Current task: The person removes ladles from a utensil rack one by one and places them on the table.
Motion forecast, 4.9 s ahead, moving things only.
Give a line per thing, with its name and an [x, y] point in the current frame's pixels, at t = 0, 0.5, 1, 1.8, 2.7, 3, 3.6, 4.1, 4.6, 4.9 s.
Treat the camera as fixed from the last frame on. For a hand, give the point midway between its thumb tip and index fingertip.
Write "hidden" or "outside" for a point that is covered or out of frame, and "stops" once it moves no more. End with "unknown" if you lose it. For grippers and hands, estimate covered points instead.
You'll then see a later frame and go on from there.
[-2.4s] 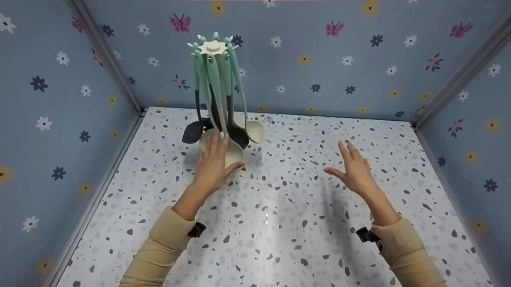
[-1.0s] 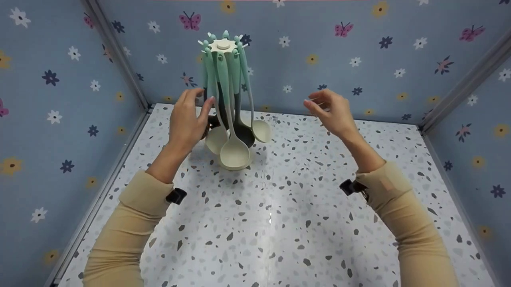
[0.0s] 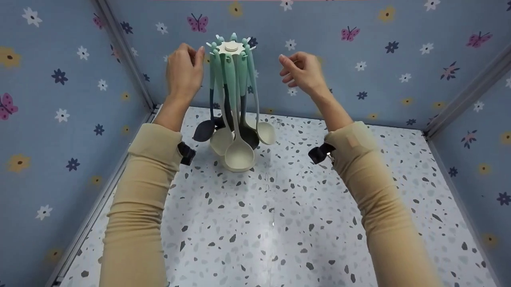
cream utensil rack with hooks: [236, 105] [236, 105] [236, 105] [235, 104] [239, 107] [243, 107] [255, 111] [273, 117] [295, 127] [303, 131]
left hand: [195, 50] [195, 40] [200, 38] [204, 42] [208, 43] [214, 42] [228, 48] [250, 54] [279, 64] [288, 69]
right hand: [274, 59] [256, 48] [245, 46] [246, 49] [255, 52] [261, 53] [276, 56] [299, 63] [327, 74] [338, 79]

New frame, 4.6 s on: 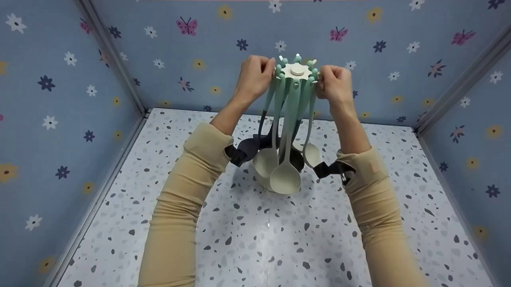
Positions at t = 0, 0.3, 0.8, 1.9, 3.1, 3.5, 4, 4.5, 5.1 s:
cream utensil rack with hooks: [287, 128] [294, 132] [302, 135] stops
large cream ladle with mint handle: [289, 140] [289, 140] [289, 140] [289, 140] [289, 140] [289, 140] [289, 140] [289, 140] [308, 144]
left hand: [268, 66] [277, 70] [287, 74] [288, 76] [287, 81] [281, 109] [290, 143] [298, 162] [302, 161]
right hand: [316, 74] [326, 79] [338, 85] [336, 79] stops

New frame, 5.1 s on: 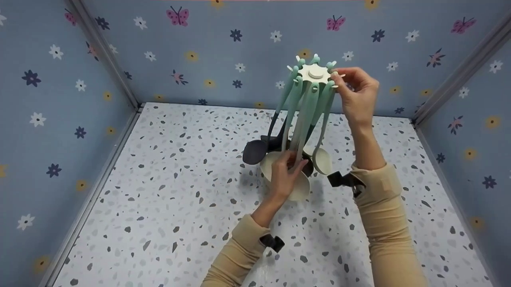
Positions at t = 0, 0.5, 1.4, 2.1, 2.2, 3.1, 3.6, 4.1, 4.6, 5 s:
large cream ladle with mint handle: [302, 142] [301, 143] [297, 145] [264, 146] [257, 148] [232, 153] [236, 156] [240, 160] [240, 164] [240, 166]
left hand: [298, 156] [298, 158] [291, 157] [262, 158] [255, 159] [231, 161] [231, 163] [235, 165] stops

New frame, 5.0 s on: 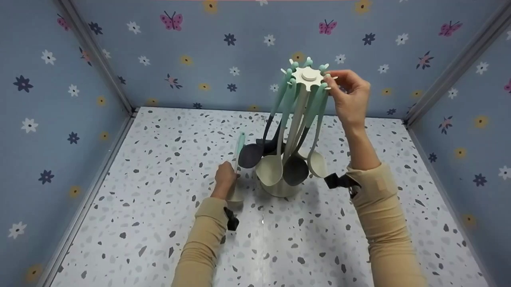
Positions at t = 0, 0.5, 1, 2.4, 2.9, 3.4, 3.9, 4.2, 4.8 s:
left hand: [230, 169] [229, 170] [228, 169] [225, 150] [239, 147] [261, 148] [275, 145] stops

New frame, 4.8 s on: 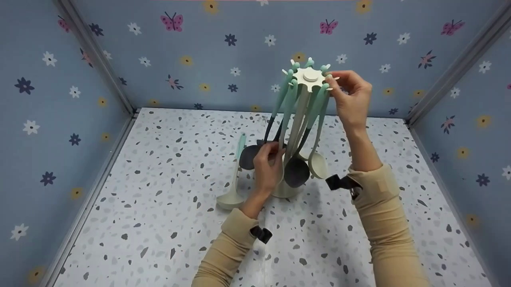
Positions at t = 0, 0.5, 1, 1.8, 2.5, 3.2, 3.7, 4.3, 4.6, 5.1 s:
cream ladle with mint handle: [283, 135] [283, 134] [283, 133] [274, 137] [247, 142] [224, 146] [219, 153] [215, 161] [214, 164] [214, 166]
left hand: [277, 145] [277, 145] [276, 146] [269, 150] [245, 155] [221, 152] [214, 157] [208, 165] [206, 168] [205, 170]

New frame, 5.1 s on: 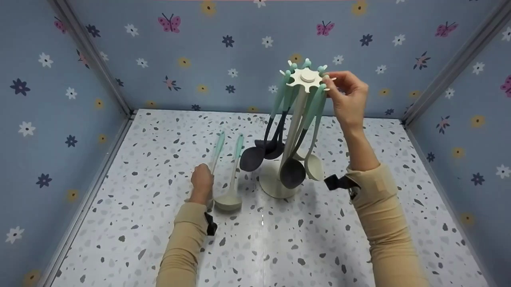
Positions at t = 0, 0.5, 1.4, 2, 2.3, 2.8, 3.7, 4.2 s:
left hand: [203, 171] [204, 170] [209, 161] [228, 140] [239, 135] [257, 133] stops

